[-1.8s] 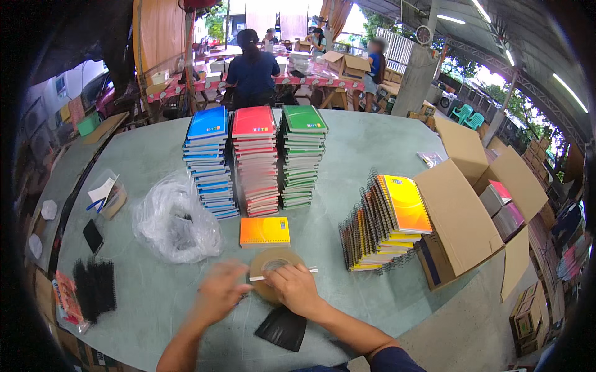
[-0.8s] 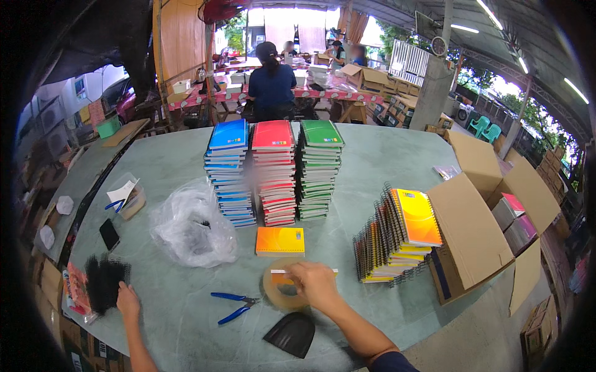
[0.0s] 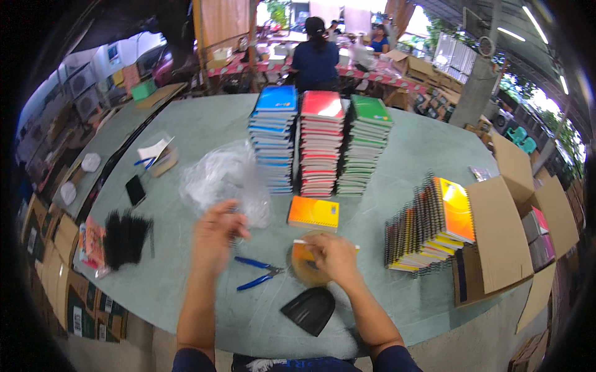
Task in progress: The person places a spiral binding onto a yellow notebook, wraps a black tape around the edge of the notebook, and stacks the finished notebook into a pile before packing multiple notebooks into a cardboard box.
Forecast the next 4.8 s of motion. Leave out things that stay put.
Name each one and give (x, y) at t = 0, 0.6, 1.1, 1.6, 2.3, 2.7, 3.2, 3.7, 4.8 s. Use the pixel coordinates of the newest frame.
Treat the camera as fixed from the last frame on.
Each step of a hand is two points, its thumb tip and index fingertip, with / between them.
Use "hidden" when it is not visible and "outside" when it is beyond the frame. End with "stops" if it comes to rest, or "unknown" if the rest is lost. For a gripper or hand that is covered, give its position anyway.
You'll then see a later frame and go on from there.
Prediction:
yellow-orange notebook: (319, 251) (312, 251) (318, 253) (319, 255) (319, 253) (318, 254) (323, 257) (342, 263) (319, 248)
black rounded rubber pad: (310, 310) (310, 310) (310, 310) (310, 310) (304, 288) (292, 253) (306, 253) (329, 268) (306, 313)
black spiral binding coil: (233, 232) (284, 243) (277, 249) (279, 249) (267, 242) (261, 242) (273, 241) (300, 244) (309, 233)
left hand: (234, 221)/(235, 205) (286, 247)/(282, 239) (281, 256)/(280, 245) (276, 259)/(271, 250) (292, 287)/(291, 263) (281, 248)/(287, 235) (298, 250)/(304, 236) (323, 257)/(328, 243) (211, 192)/(265, 177)
right hand: (309, 249)/(305, 242) (303, 248)/(300, 241) (295, 251)/(295, 243) (293, 252)/(297, 242) (337, 255)/(337, 249) (331, 256)/(329, 249) (329, 258)/(327, 250) (332, 266)/(328, 254) (337, 255)/(339, 248)

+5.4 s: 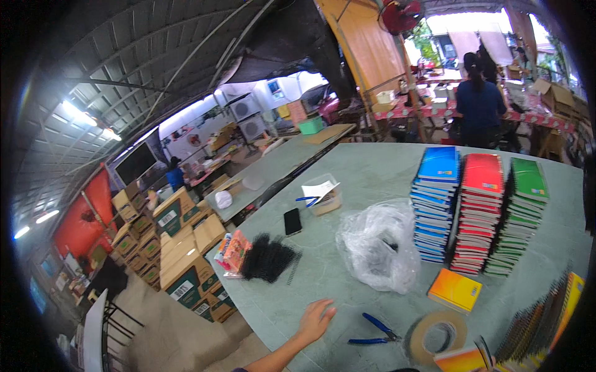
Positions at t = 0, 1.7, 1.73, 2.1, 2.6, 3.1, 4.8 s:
yellow-orange notebook: (463, 360) (439, 337) (439, 338) (439, 339) (427, 327) (454, 343) hidden
yellow-orange notebook: (455, 289) (455, 289) (455, 289) (455, 289) (455, 289) (455, 289) (447, 337)
black spiral binding coil: hidden (434, 327) (435, 328) (434, 325) (436, 324) (462, 341) hidden
left hand: (334, 312)/(330, 301) (434, 340)/(444, 324) (435, 339)/(444, 324) (448, 349)/(459, 331) (450, 357)/(458, 348) (438, 341)/(451, 326) (420, 334)/(434, 326)
right hand: (472, 359)/(479, 348) (446, 345)/(450, 336) (447, 346)/(450, 336) (447, 347)/(448, 337) (450, 349)/(449, 343) (462, 366)/(469, 355) outside/(483, 369)

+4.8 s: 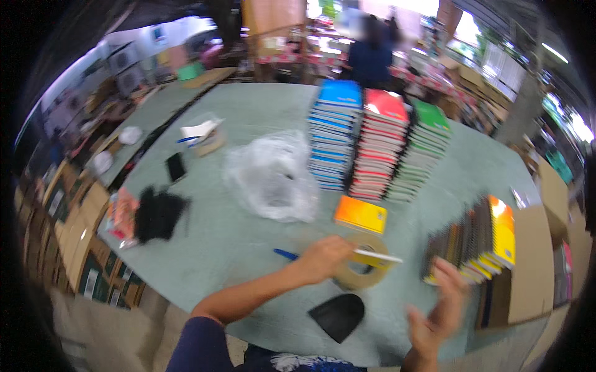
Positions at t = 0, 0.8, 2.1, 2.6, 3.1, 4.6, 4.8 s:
black rounded rubber pad: (338, 316) (338, 316) (338, 316) (338, 316) (338, 316) (352, 253) (346, 281)
black spiral binding coil: (186, 219) (197, 199) (328, 242) (324, 246) (329, 243) (327, 243) (324, 244)
left hand: (342, 260)/(353, 249) (178, 220)/(175, 218) (335, 246)/(334, 232) (331, 251)/(326, 239) (335, 251)/(330, 241) (344, 252)/(351, 238) (344, 275)/(346, 260)
right hand: (409, 308)/(433, 274) (380, 262)/(376, 252) (358, 254)/(352, 245) (341, 253)/(348, 241) (345, 252)/(347, 241) (373, 266)/(375, 258) (372, 265)/(374, 260)

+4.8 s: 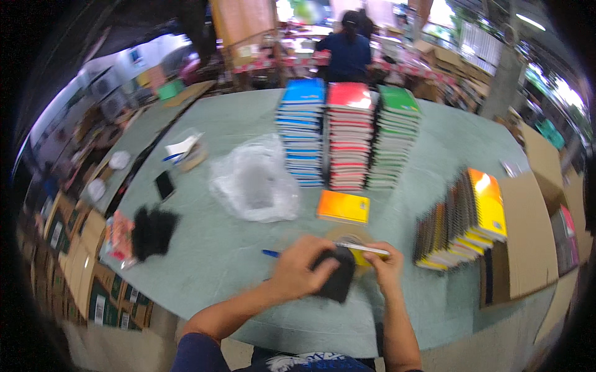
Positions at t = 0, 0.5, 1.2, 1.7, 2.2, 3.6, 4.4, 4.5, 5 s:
yellow-orange notebook: (357, 255) (355, 249) (353, 247) (348, 244) (354, 243) (349, 250) (355, 258) (355, 258) (360, 257)
black rounded rubber pad: (335, 273) (327, 306) (327, 306) (345, 302) (336, 312) (340, 313) (341, 306) stops
black spiral binding coil: (309, 239) (303, 243) (302, 242) (325, 233) (317, 218) (332, 236) (325, 242) stops
left hand: (333, 268)/(333, 252) (337, 253)/(341, 243) (344, 247)/(343, 241) (350, 302)/(348, 282) (347, 310)/(350, 291) (350, 302)/(351, 289) (353, 261)/(356, 246) (351, 262)/(354, 248) (356, 264)/(355, 247)
right hand: (363, 256)/(365, 250) (367, 253)/(374, 244) (358, 249)/(361, 240) (356, 241)/(359, 235) (378, 250)/(379, 238) (359, 262)/(360, 245) stops

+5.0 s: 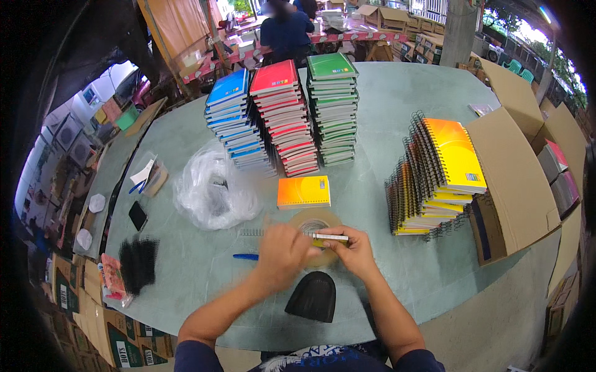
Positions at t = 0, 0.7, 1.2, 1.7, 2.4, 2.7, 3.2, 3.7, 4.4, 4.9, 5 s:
yellow-orange notebook: (319, 241) (321, 239) (302, 241) (316, 243) (310, 241) (312, 241) (315, 240) (315, 242) (292, 233) (321, 234) (320, 225)
black rounded rubber pad: (312, 297) (290, 237) (317, 302) (315, 294) stops
black spiral binding coil: (277, 233) (284, 233) (288, 232) (291, 236) (291, 236) (293, 232) (297, 234) (299, 229) (300, 226) (327, 216) (318, 204)
left hand: (316, 250)/(308, 233) (276, 232)/(271, 215) (321, 294)/(323, 281) (304, 245)/(305, 233) (302, 243)/(303, 228) (305, 244)/(307, 226) (316, 242)/(313, 225) (318, 239)/(314, 232) (335, 248)/(335, 238) (288, 219)/(271, 182) (289, 226)/(288, 198)
right hand: (323, 245)/(318, 233) (321, 246)/(313, 233) (315, 249)/(309, 235) (335, 243)/(334, 233) (325, 239)/(322, 227) (323, 239)/(319, 228) (327, 237)/(323, 222) (329, 241)/(325, 230) (334, 242)/(331, 238) (357, 236)/(354, 230) (367, 235)/(365, 226)

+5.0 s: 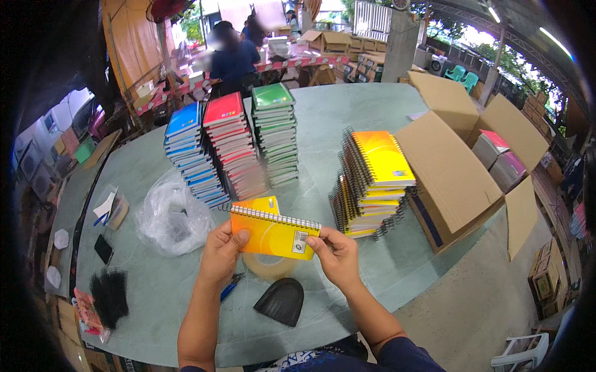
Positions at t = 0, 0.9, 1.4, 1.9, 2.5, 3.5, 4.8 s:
yellow-orange notebook: (275, 233) (385, 151) stops
yellow-orange notebook: (258, 205) (258, 205) (252, 211) (250, 212) (261, 246) (240, 255) (242, 251)
black spiral binding coil: (271, 217) (367, 154) stops
black spiral binding coil: hidden hidden hidden hidden hidden (122, 295) (227, 256)
left hand: (248, 237)/(245, 214) (244, 215)/(245, 209) (247, 236)/(247, 229) (244, 224)/(243, 221) (267, 261)/(263, 247) (131, 302)/(129, 306) (233, 258)/(231, 249)
right hand: (317, 237)/(314, 230) (431, 235)/(433, 209) (313, 263)/(310, 260) (296, 269)/(294, 263) (275, 251)/(280, 226) (268, 245)/(268, 239) (255, 247)/(249, 243)

